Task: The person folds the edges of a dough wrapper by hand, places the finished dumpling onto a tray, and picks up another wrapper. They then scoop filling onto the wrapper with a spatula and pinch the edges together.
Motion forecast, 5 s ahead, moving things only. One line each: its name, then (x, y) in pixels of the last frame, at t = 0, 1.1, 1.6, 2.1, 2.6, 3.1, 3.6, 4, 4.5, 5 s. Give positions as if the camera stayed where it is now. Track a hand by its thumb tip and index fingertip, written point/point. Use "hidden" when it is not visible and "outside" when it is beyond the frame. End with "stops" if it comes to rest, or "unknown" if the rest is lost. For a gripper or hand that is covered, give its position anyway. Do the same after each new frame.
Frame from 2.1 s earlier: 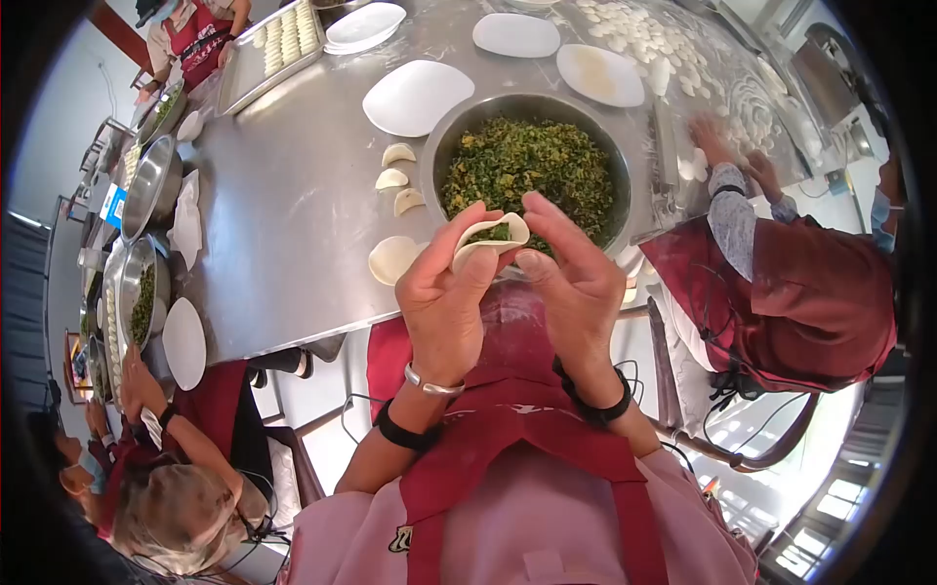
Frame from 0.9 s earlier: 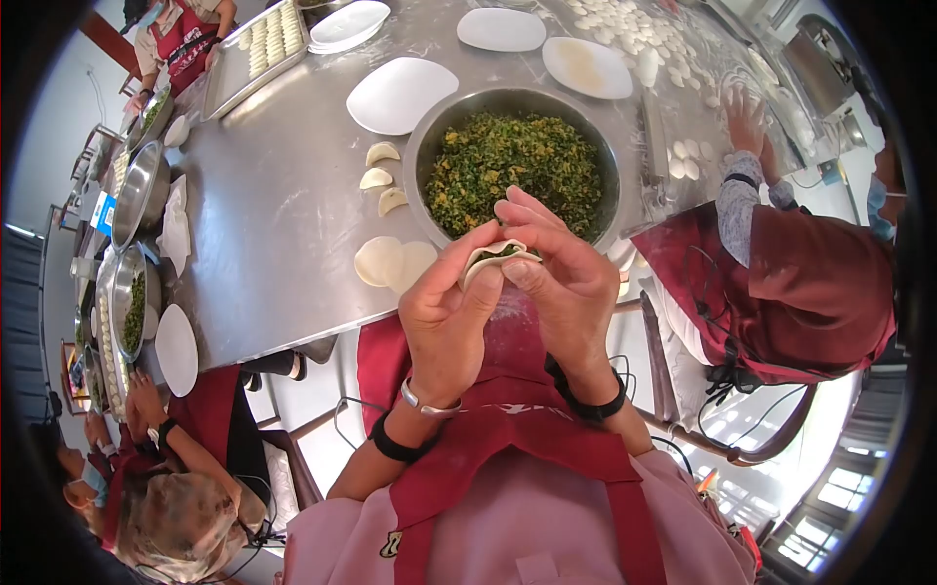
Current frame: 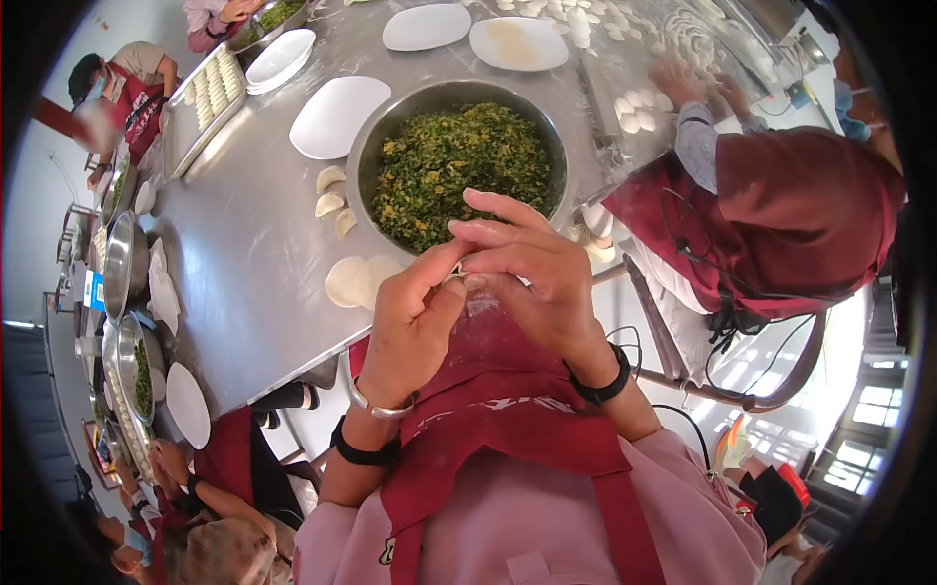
filled dough dumpling: (460, 272) (497, 261) (517, 299) (523, 295) (528, 291) (535, 286) (459, 284) (434, 305) (423, 339) (416, 299)
left hand: (463, 286)/(464, 241) (496, 265)/(489, 209) (517, 292)/(504, 223) (596, 281)/(595, 251) (572, 279)/(627, 267) (491, 295)/(514, 222) (430, 285)/(452, 222) (400, 301)/(446, 238) (380, 302)/(449, 267) (425, 325)/(414, 259)
right hand: (472, 281)/(469, 262) (502, 266)/(501, 239) (506, 294)/(504, 267) (565, 282)/(576, 241) (569, 298)/(572, 270) (538, 305)/(551, 242) (467, 282)/(470, 253) (446, 320)/(434, 282) (441, 349)/(422, 320) (410, 309)/(402, 287)

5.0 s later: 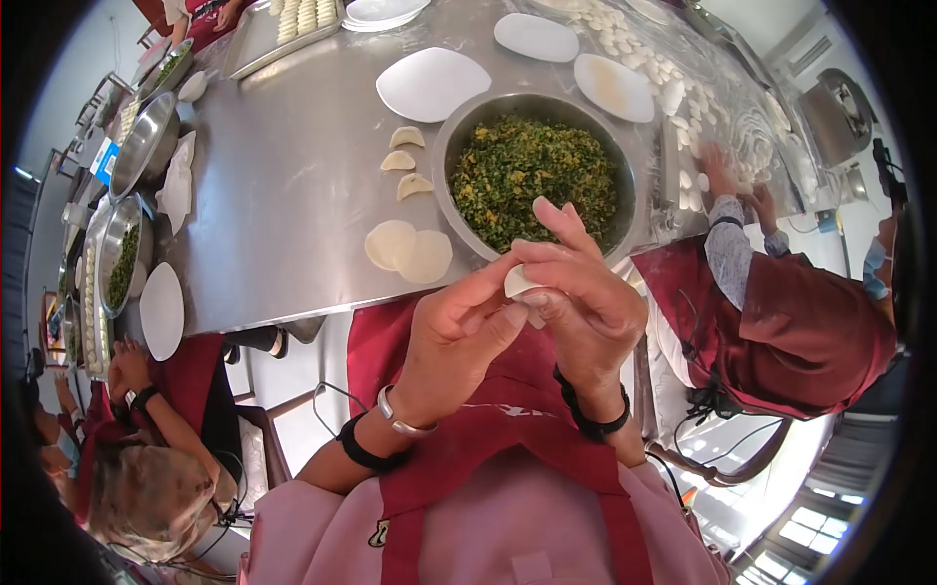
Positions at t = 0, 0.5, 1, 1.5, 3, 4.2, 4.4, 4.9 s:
filled dough dumpling: (524, 285) (516, 305) (507, 320) (490, 307) (431, 210) stops
left hand: (521, 312)/(525, 247) (516, 316)/(527, 269) (512, 323)/(518, 286) (499, 316)/(512, 263) (430, 214)/(440, 199) (390, 240)/(385, 220) (410, 250)/(403, 232) (425, 249)/(420, 240)
right hand: (520, 292)/(524, 269) (510, 303)/(511, 282) (494, 322)/(492, 292) (485, 324)/(488, 258) (548, 335)/(547, 312) (522, 336)/(521, 318) (524, 336)/(523, 319) (625, 307)/(646, 277)

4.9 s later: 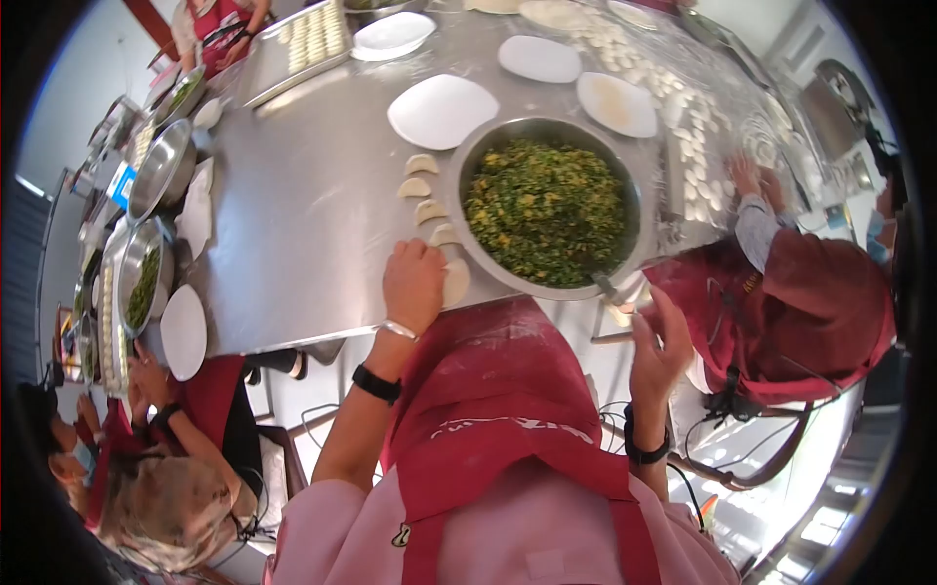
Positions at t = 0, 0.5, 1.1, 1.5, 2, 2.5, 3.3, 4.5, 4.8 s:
round dough wrapper: (454, 281) (442, 273) (442, 258) (438, 248) (489, 221) (500, 226) (507, 254) (519, 239) (498, 236)
flat metal spatula: (606, 287) (613, 267) (558, 226) (557, 223) (570, 206) (542, 230) (558, 255) (539, 249) (574, 258)
left hand: (443, 271)/(438, 263) (427, 272)/(428, 258) (427, 254)/(438, 233) (422, 244)/(434, 219) (475, 210)/(484, 187) (464, 200)/(496, 191) (464, 226)/(509, 221) (445, 215)/(517, 200) (425, 217)/(498, 200)
right hand: (634, 319)/(652, 289) (612, 266)/(613, 251) (577, 210)/(574, 215) (584, 210)/(577, 213) (615, 198)/(600, 201) (589, 252)/(585, 234) (609, 234)/(594, 235) (596, 251)/(578, 247) (635, 266)/(619, 262)

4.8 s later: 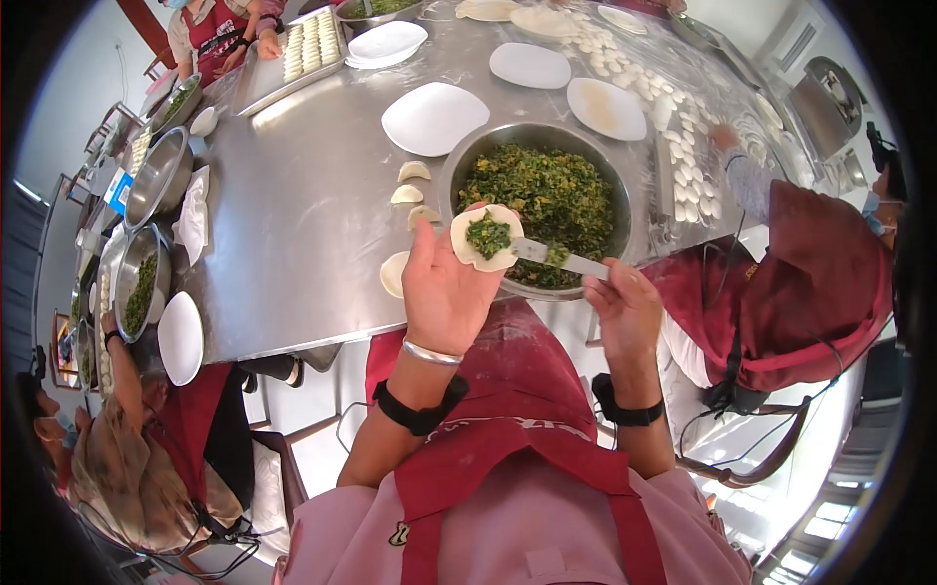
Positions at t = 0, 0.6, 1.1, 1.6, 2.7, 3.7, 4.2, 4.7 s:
round dough wrapper: (488, 237) (522, 249) (490, 255) (496, 271) (520, 280) (509, 268) (510, 274) (517, 281)
flat metal spatula: (564, 259) (533, 247) (562, 283) (567, 268) hidden hidden hidden hidden
left hand: (417, 219)/(487, 202) (440, 210)/(527, 197) (428, 226)/(493, 217) (447, 243)/(501, 235) (535, 294)/(531, 253) (515, 283)/(506, 243) (518, 290)/(508, 248) (519, 294)/(515, 254)
right hand: (623, 265)/(608, 261) (558, 323)/(560, 308) (640, 311)/(626, 301) (633, 265)/(618, 260) (531, 283)/(539, 268) (526, 278)/(533, 258) (523, 283)/(532, 246) (526, 289)/(529, 263)

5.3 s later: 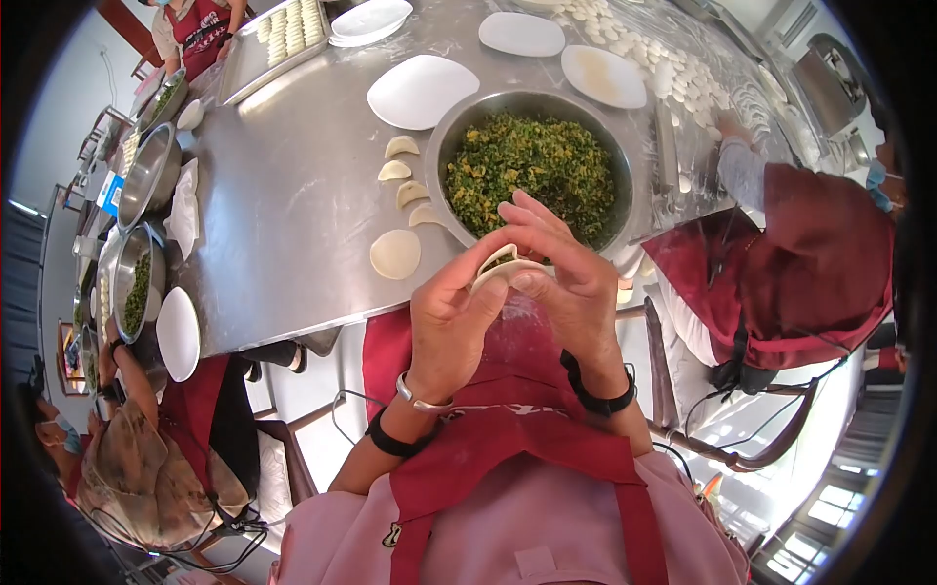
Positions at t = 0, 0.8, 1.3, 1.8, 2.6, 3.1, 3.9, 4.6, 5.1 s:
round dough wrapper: (505, 266) (502, 267) (503, 271) (500, 278) (507, 284) (504, 279) (504, 278) (510, 296) (520, 331)
left hand: (498, 276)/(500, 234) (509, 287)/(504, 233) (509, 287)/(502, 233) (511, 287)/(507, 232) (517, 296)/(515, 249) (493, 286)/(513, 240) (485, 279)/(506, 231) (482, 272)/(528, 249) (479, 275)/(525, 272)
right hand: (510, 275)/(508, 240) (517, 271)/(521, 245) (511, 276)/(513, 250) (498, 289)/(499, 274) (504, 289)/(500, 254) (505, 292)/(496, 240) (514, 271)/(517, 248) (520, 290)/(515, 273) (527, 332)/(526, 321)

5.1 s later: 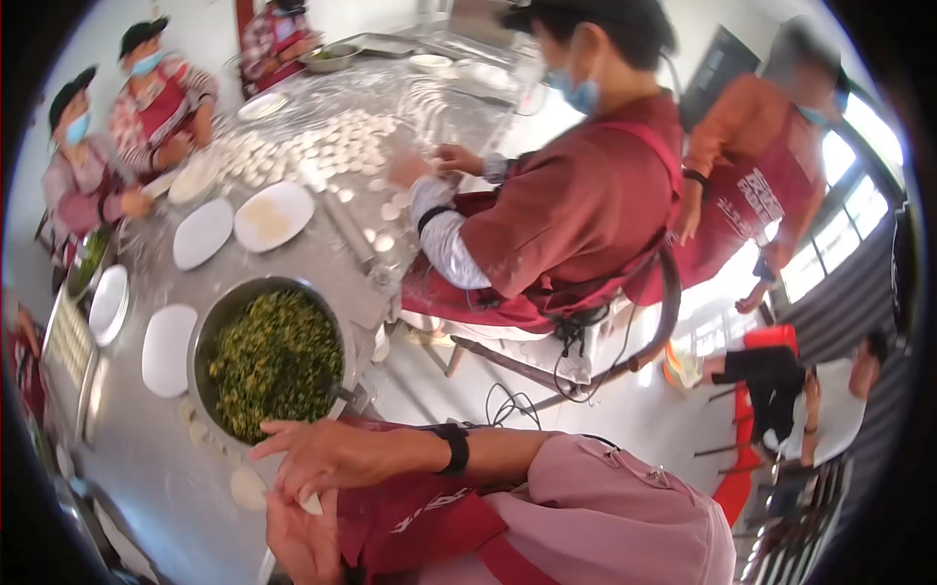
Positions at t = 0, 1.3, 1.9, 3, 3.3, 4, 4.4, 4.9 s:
round dough wrapper: (310, 502) (286, 491) (304, 502) (307, 502) (271, 478) (273, 482) (277, 476) (282, 478)
left hand: (259, 490)/(283, 463) (256, 498)/(272, 461) (261, 502)/(288, 474) (263, 498)/(290, 472) (252, 497)/(266, 459) (245, 496)/(261, 460) (245, 482)/(262, 446) (244, 492)/(267, 446)
right hand: (309, 502)/(304, 495) (274, 483)/(265, 480) (281, 494)/(267, 492) (286, 496)/(269, 493) (284, 491)/(252, 461) (274, 488)/(253, 472) (274, 478)/(251, 448) (298, 489)/(266, 457)

